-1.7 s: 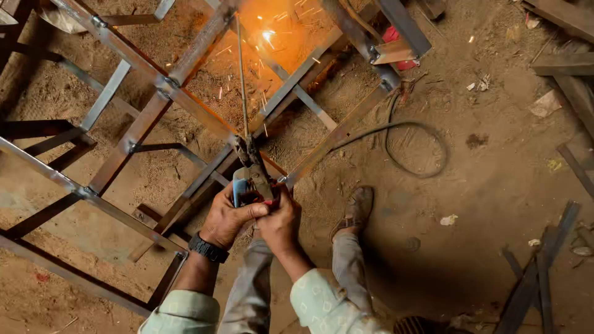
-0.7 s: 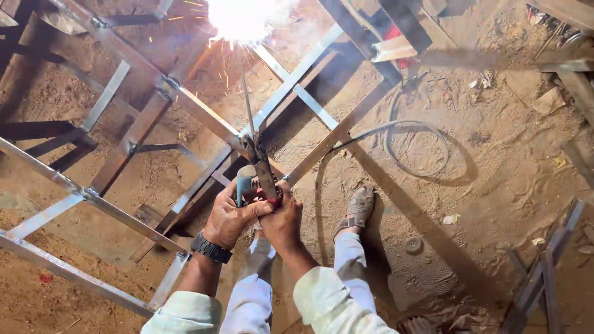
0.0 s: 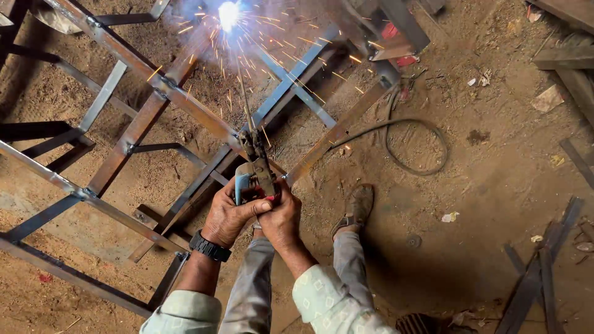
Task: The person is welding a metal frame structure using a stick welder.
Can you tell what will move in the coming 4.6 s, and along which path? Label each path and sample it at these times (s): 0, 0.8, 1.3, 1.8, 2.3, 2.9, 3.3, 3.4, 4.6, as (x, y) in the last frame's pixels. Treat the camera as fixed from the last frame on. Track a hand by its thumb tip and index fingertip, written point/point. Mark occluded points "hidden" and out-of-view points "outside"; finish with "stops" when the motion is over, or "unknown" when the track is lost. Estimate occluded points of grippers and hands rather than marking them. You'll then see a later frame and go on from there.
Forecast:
red-handled electrode holder with welding rod: (262, 171) (261, 171) (260, 170) (258, 169) (258, 169) (264, 175) (263, 164) (261, 164) (312, 241)
left hand: (268, 206)/(261, 183) (267, 206)/(261, 181) (266, 206)/(260, 182) (265, 205)/(259, 181) (264, 206)/(259, 180) (270, 209)/(265, 178) (266, 203)/(260, 182) (266, 202)/(260, 178) (311, 289)/(304, 254)
right hand: (260, 197)/(263, 187) (257, 196)/(264, 188) (255, 196)/(263, 187) (254, 197)/(262, 187) (254, 194)/(261, 189) (260, 198)/(265, 187) (257, 192)/(263, 185) (255, 192)/(264, 186) (311, 268)/(311, 247)

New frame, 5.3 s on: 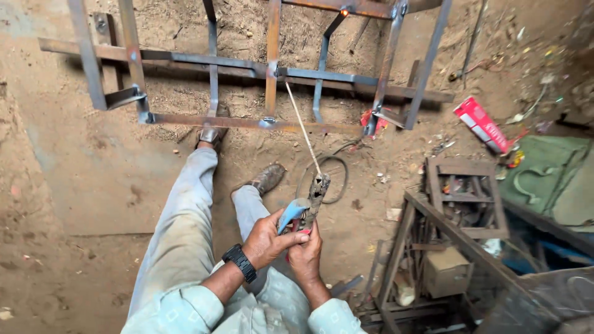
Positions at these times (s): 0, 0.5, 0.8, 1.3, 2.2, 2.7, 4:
red-handled electrode holder with welding rod: (311, 206) (284, 233) (264, 216) (234, 223) (495, 318) outside outside
left hand: (306, 238)/(303, 218) (273, 268)/(272, 257) (204, 299)/(225, 254) (158, 321)/(188, 282) (246, 278)/(237, 241) (208, 253)/(196, 227) outside
right hand: (292, 235)/(298, 218) (259, 274)/(270, 254) (231, 252)/(233, 254) (190, 260)/(190, 256) outside outside outside

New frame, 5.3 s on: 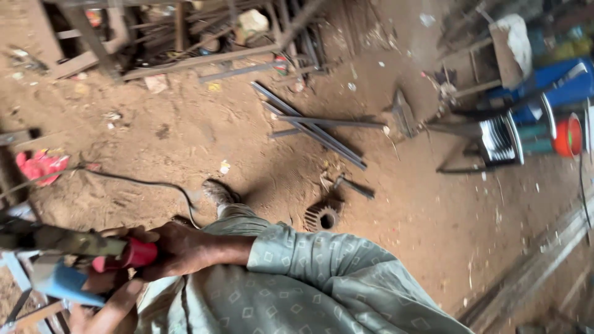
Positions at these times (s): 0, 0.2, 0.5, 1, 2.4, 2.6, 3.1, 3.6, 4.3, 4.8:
red-handled electrode holder with welding rod: (79, 247) (173, 229) (224, 215) (85, 225) (71, 203) (61, 242) (4, 319) (93, 248) (133, 242) (134, 239)
left hand: (141, 287)/(133, 245) (197, 271)/(196, 245) (231, 270)/(228, 228) (110, 269)/(72, 230) (98, 243)/(72, 215) (66, 322)/(44, 292) outside (96, 273)/(102, 267) (121, 255)/(128, 246) (112, 260)/(124, 248)
right hand: (143, 279)/(129, 258) (203, 260)/(197, 236) (227, 258)/(225, 240) (103, 249)/(92, 234) (139, 226)/(125, 218) (148, 244)/(140, 233) (100, 320)/(97, 311) (137, 268)/(142, 263) (148, 248)/(147, 243) (152, 250)/(155, 240)

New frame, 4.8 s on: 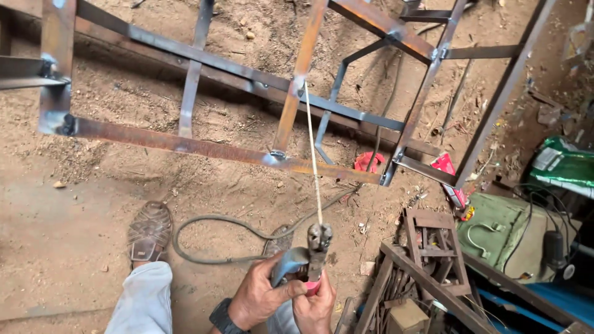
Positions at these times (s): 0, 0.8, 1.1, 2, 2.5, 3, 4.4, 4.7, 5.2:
red-handled electrode holder with welding rod: (316, 260) (322, 251) (329, 253) (289, 134) (283, 132) stops
left hand: (305, 289)/(305, 263) (313, 278)/(301, 270) (322, 290)/(313, 248) (298, 222)/(260, 161) (298, 217)/(261, 159) (297, 219)/(260, 162) (298, 220)/(260, 164) (297, 220)/(258, 164) (296, 221)/(256, 166)
right hand: (294, 279)/(302, 265) (301, 276)/(311, 260) (307, 274)/(314, 258) (294, 183)/(310, 169) (292, 182)/(307, 169) (291, 181)/(307, 172) stops

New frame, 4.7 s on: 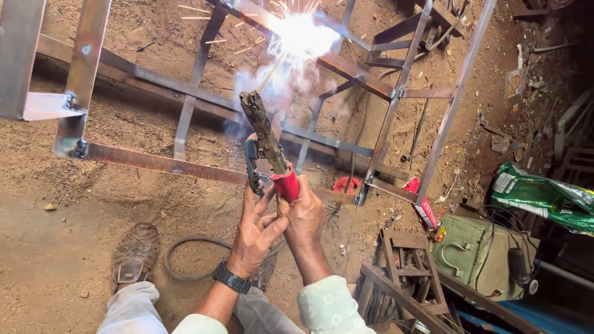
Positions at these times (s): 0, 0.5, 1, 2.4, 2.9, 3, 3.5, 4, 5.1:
red-handled electrode holder with welding rod: (272, 149) (272, 150) (271, 150) (271, 149) (272, 149) (275, 158) (282, 172) (289, 209) (311, 273)
left hand: (285, 221)/(251, 175) (284, 221)/(249, 177) (284, 220)/(251, 176) (282, 220)/(247, 176) (283, 221)/(248, 177) (283, 224)/(246, 177) (286, 234)/(252, 188) (292, 265)/(265, 219) (295, 320)/(290, 273)
right hand: (279, 192)/(291, 184) (279, 192)/(292, 184) (278, 191)/(293, 186) (277, 193)/(291, 184) (278, 193)/(291, 185) (280, 195)/(293, 188) (279, 207)/(293, 205) (287, 237)/(299, 236) (293, 292)/(303, 289)

